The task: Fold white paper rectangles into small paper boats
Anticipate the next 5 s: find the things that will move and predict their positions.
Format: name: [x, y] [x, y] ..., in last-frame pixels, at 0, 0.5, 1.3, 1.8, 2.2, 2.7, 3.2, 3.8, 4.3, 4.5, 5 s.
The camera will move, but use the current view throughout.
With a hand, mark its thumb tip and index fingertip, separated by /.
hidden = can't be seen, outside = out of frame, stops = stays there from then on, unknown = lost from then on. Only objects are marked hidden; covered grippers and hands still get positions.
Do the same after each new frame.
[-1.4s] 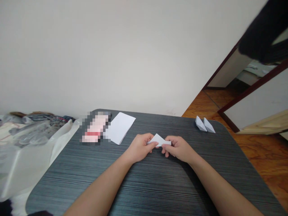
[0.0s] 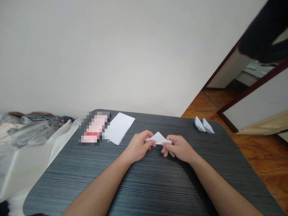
left hand: [155, 141]/[155, 141] [155, 141]/[155, 142] [153, 137]/[154, 137] [152, 136]/[154, 136] [152, 136]/[152, 136] [154, 139]/[153, 137] [154, 140]/[155, 139] [156, 143]/[155, 147] [156, 139]/[155, 145] [156, 139]/[155, 146] [157, 141]/[159, 146]
right hand: [163, 144]/[165, 148] [163, 143]/[165, 148] [165, 140]/[167, 145] [167, 139]/[168, 144] [167, 140]/[169, 145] [167, 139]/[169, 136] [167, 141]/[164, 139] [165, 141]/[165, 139] [166, 143]/[160, 138] [166, 143]/[161, 139] [164, 142]/[163, 145]

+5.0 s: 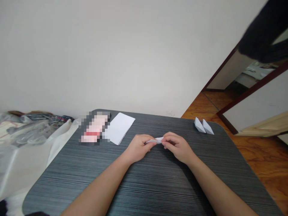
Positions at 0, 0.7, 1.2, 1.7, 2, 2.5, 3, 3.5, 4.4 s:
right hand: [164, 143]/[162, 145] [165, 140]/[166, 146] [163, 142]/[162, 142] [163, 143]/[164, 149] [163, 143]/[164, 149] [163, 145]/[164, 151] [163, 145]/[163, 149] [163, 145]/[160, 145] [163, 145]/[161, 147]

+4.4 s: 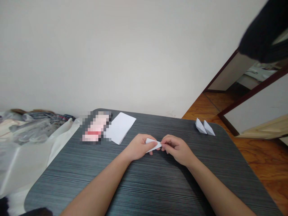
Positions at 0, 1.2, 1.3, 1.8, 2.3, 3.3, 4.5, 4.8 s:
partly folded white paper triangle: [153, 144] [154, 146] [154, 146] [154, 145] [155, 144] [159, 160] [159, 139] [159, 138]
left hand: [158, 143]/[160, 148] [157, 145]/[159, 149] [157, 145]/[159, 149] [157, 144]/[159, 146] [156, 143]/[157, 148] [160, 148]/[164, 148] [153, 140]/[156, 140] [153, 140]/[156, 140]
right hand: [164, 145]/[162, 147] [162, 147]/[163, 154] [162, 147]/[163, 154] [163, 145]/[163, 151] [163, 145]/[164, 151] [163, 146]/[165, 152] [169, 139]/[170, 138] [168, 139]/[169, 139]

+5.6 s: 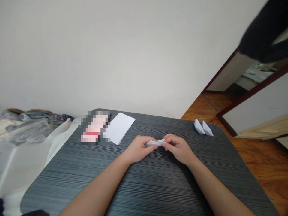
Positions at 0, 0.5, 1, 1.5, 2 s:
right hand: [164, 144]/[166, 149] [164, 143]/[165, 150] [163, 143]/[165, 143] [164, 144]/[158, 141] [163, 143]/[160, 146]

